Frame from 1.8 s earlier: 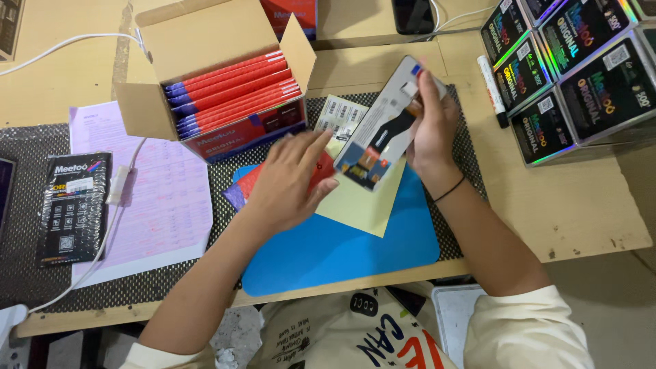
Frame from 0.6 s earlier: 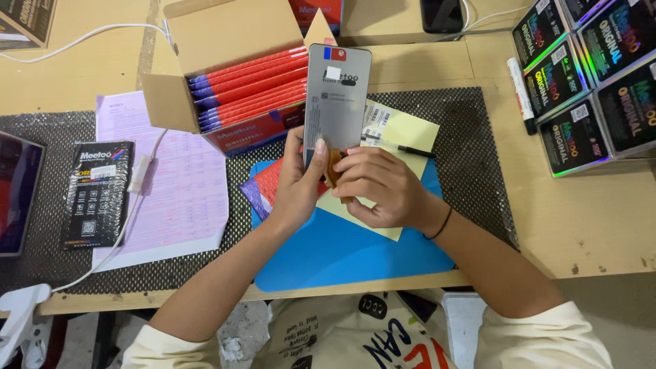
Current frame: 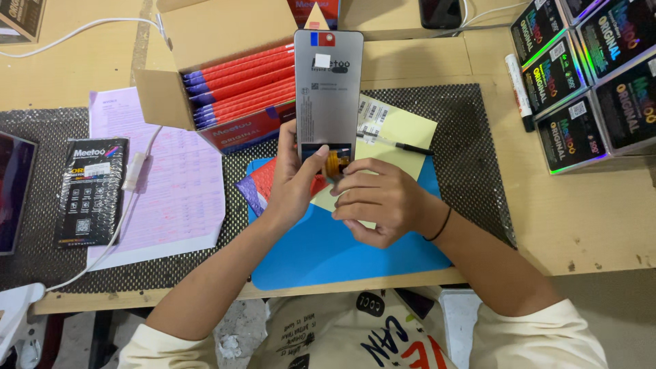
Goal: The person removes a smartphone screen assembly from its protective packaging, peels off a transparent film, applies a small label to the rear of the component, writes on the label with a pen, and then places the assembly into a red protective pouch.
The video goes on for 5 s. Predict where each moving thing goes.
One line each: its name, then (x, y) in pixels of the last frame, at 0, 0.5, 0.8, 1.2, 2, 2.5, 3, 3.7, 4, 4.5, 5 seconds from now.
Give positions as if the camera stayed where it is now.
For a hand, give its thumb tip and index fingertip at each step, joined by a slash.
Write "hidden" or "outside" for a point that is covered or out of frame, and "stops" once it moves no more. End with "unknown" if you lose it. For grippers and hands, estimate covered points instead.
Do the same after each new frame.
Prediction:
smartphone screen assembly: (328, 103) (347, 104) (344, 137) (365, 114) (341, 113) (331, 118) (330, 120) (327, 127) (333, 121) (321, 136) (319, 133)
left hand: (322, 150)/(314, 124) (333, 168)/(328, 133) (339, 167)/(338, 149) (344, 176)/(338, 142) (348, 161)/(339, 146) (323, 160)/(353, 162) (337, 168)/(351, 166) (346, 164)/(348, 164) (348, 170)/(351, 170) (349, 169)/(345, 169) (348, 170)/(349, 163)
right hand: (340, 217)/(333, 218) (363, 146)/(353, 132) (360, 162)/(362, 169) (376, 149)/(372, 164) (369, 138)/(357, 165) (361, 150)/(355, 166) (364, 150)/(357, 165) (357, 152)/(364, 172) (363, 147)/(368, 171) (354, 162)/(364, 182) (358, 158)/(364, 179)

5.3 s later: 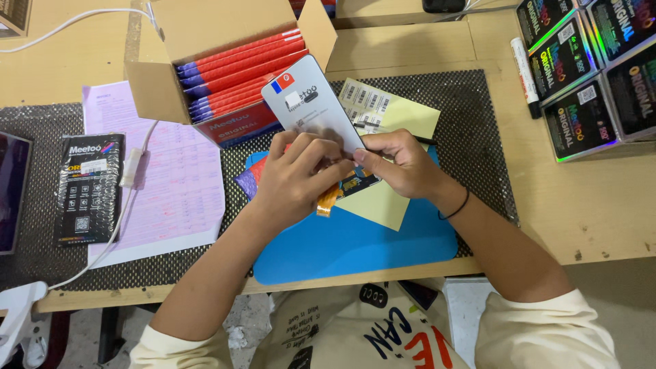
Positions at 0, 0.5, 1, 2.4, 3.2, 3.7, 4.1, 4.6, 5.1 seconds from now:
smartphone screen assembly: (320, 127) (325, 129) (321, 139) (388, 73) (370, 92) (369, 93) (372, 88) (434, 53) (421, 61)
left hand: (347, 167)/(349, 167) (348, 166)/(347, 166) (339, 173)/(347, 173) (342, 235)/(330, 157) (335, 185)/(358, 186) (361, 187)/(366, 169) (370, 179)/(364, 157) (375, 193)/(371, 163) (384, 216)/(390, 206)
right hand: (356, 152)/(369, 174) (355, 152)/(367, 176) (353, 157)/(366, 182) (397, 122)/(386, 123) (394, 136)/(381, 141) (378, 136)/(372, 152) (379, 132)/(372, 143) (439, 81)/(429, 89) (431, 79)/(435, 102)

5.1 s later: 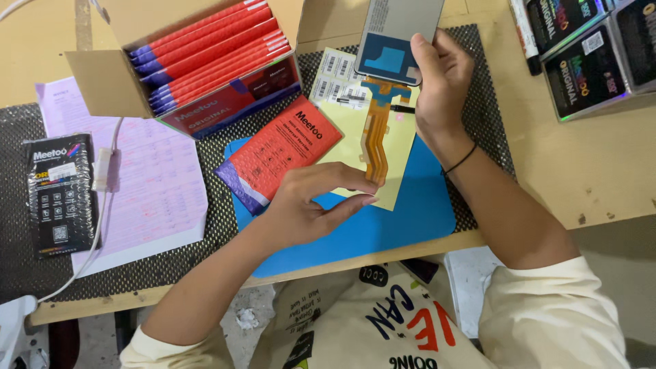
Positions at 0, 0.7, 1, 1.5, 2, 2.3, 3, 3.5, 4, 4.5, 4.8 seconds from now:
smartphone screen assembly: (402, 18) (375, 47) (360, 52) (348, 68) (363, 76) (345, 81) (331, 87) (329, 105) (330, 123) (280, 82) (310, 60)
transparent printed protective film: hidden hidden hidden hidden hidden hidden hidden hidden hidden (280, 82) (310, 60)
left hand: (370, 202)/(375, 191) (363, 196)/(363, 189) (359, 178)/(354, 165) (358, 166)/(373, 166) (363, 176)/(369, 176) (347, 166)/(371, 169) (337, 153)/(353, 144) (334, 166)/(348, 151) (328, 168)/(339, 156) (199, 124)/(220, 115) (263, 102)/(259, 92)
right hand: (415, 38)/(421, 65) (391, 61)/(393, 84) (376, 75)/(371, 90) (384, 115)/(379, 135) (391, 135)/(384, 151) (390, 133)/(369, 135) (356, 128)/(350, 131) (348, 130)/(352, 156) (370, 130)/(364, 161) (359, 91)/(351, 79) (401, 44)/(395, 34)

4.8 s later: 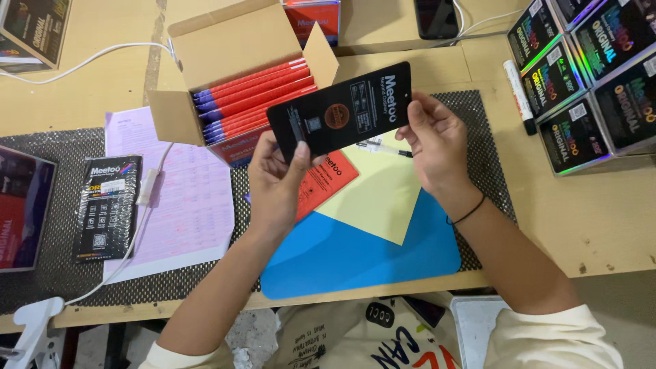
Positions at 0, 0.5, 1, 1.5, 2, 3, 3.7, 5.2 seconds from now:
smartphone screen assembly: (341, 113) (367, 131) (291, 75) (341, 89) (324, 77) (372, 174) (352, 161) (343, 115)
transparent printed protective film: (341, 113) (367, 131) (338, 144) (346, 163) (345, 156) (376, 146) (351, 156) (343, 115)
left hand: (304, 142)/(301, 134) (356, 179)/(346, 148) (303, 149)/(275, 123) (321, 170)/(290, 121) (310, 165)/(279, 118) (324, 156)/(350, 147) (295, 136)/(315, 145) (290, 139)/(312, 118)
right hand: (415, 105)/(410, 97) (377, 120)/(387, 127) (405, 144)/(411, 148) (417, 146)/(418, 143) (416, 138)/(414, 138) (431, 101)/(433, 118) (419, 138)/(423, 144) (393, 132)/(387, 106)

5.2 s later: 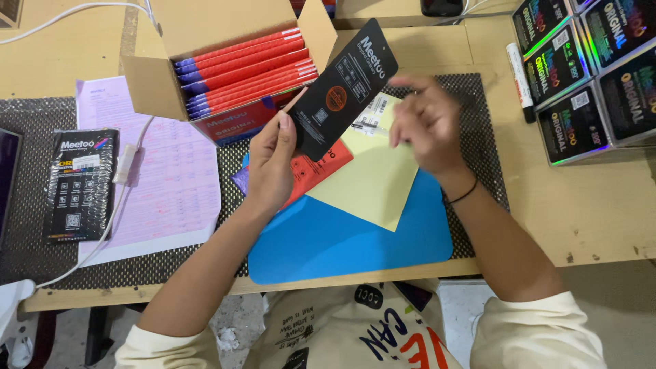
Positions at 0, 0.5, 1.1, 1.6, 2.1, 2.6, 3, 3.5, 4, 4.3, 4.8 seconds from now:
smartphone screen assembly: (340, 92) (341, 99) (360, 119) (374, 125) (317, 89) (290, 78) (277, 80) (279, 81) (280, 74) (283, 74) (288, 73)
transparent printed protective film: (340, 92) (341, 99) (360, 119) hidden hidden hidden hidden hidden hidden hidden hidden
black and clear pen: hidden hidden hidden hidden (384, 131) (383, 184) stops
left hand: (283, 116)/(307, 94) (302, 126)/(314, 95) (289, 121)/(317, 130) (316, 132)/(363, 160) (310, 116)/(316, 104) (289, 113)/(297, 108) (279, 112)/(285, 103) (281, 117)/(288, 110) (279, 120)/(287, 111) (282, 121)/(290, 116) (286, 121)/(293, 118)
right hand: (393, 113)/(388, 85) (356, 145)/(347, 95) (394, 102)/(408, 81) (404, 103)/(409, 88) (368, 142)/(375, 126) (337, 152)/(342, 138) (335, 137)/(330, 128) (347, 129)/(345, 128) (347, 122)/(335, 116) (340, 126)/(330, 113) (344, 135)/(346, 126)

